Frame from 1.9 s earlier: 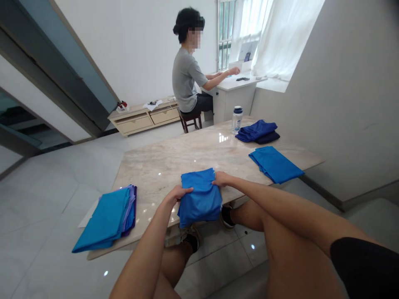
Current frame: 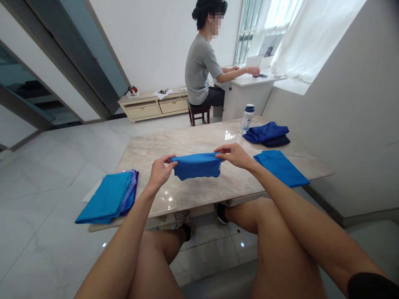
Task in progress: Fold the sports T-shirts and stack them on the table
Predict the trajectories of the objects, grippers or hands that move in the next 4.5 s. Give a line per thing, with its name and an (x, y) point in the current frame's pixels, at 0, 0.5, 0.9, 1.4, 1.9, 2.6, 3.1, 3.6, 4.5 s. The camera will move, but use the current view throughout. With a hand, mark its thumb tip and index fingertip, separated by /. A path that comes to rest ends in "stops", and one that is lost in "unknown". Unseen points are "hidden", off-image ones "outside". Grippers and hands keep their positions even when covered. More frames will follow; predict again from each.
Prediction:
blue sports T-shirt: (198, 165) (193, 165) (199, 182) (199, 182) (202, 177) (202, 178) (201, 179) (202, 180) outside
left hand: (177, 162)/(176, 156) (175, 172)/(175, 173) (178, 183)/(173, 189) (189, 172)/(184, 174) (187, 163)/(183, 160) (190, 179)/(184, 179) (183, 180)/(179, 181) (192, 178)/(186, 178) (20, 273)/(14, 280)
right hand: (214, 156)/(214, 154) (211, 163)/(212, 165) (218, 172)/(218, 173) (210, 171)/(212, 175) (217, 171)/(221, 177) (216, 171)/(221, 177) (214, 171)/(221, 179) (216, 173)/(220, 175) (192, 172)/(195, 175)

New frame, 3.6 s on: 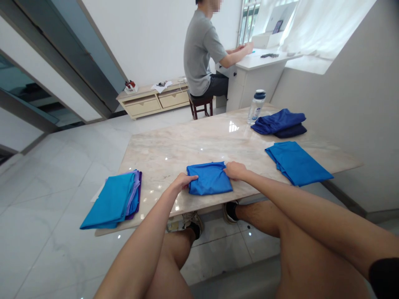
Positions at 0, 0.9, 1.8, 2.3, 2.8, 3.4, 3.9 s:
blue sports T-shirt: (209, 179) outside (109, 197) (102, 201) (103, 208) stops
left hand: (198, 176)/(191, 176) (14, 296)/outside (111, 184)/(110, 177) (137, 206)/(137, 198) outside/(186, 286) outside outside
right hand: (224, 170)/(228, 172) (197, 170)/(200, 173) (216, 161)/(219, 164) (205, 161)/(208, 166) (230, 178)/(229, 179) (260, 273)/(267, 232) (270, 268)/(277, 228)

